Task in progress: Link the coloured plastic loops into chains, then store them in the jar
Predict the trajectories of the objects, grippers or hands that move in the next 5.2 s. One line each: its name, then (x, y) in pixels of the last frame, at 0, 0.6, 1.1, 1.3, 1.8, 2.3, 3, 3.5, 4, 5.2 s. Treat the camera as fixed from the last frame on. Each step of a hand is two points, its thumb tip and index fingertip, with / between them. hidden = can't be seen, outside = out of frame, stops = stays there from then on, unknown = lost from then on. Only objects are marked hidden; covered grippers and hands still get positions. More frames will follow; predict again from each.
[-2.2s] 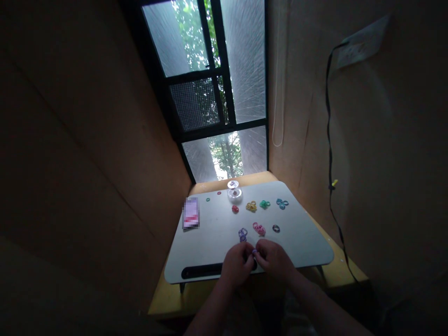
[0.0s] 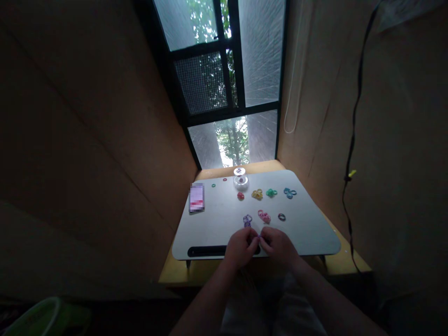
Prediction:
right hand: (261, 238)/(265, 243) (261, 237)/(265, 244) (260, 239)/(264, 244) (261, 239)/(264, 244) (260, 238)/(265, 244) (260, 237)/(265, 244) (260, 238)/(258, 235) (261, 238)/(263, 243) stops

